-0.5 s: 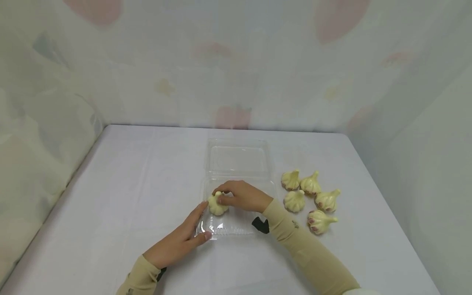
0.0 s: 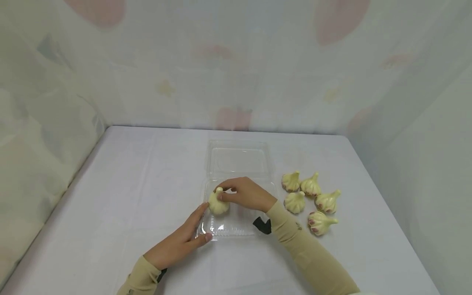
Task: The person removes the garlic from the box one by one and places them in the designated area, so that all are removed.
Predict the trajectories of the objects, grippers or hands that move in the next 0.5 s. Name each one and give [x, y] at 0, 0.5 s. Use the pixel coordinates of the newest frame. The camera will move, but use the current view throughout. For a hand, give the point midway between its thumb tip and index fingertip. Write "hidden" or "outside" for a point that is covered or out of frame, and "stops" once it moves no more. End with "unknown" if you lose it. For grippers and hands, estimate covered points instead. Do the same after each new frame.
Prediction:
garlic bulb: [218, 203] [225, 192]
right hand: [210, 196] [218, 185]

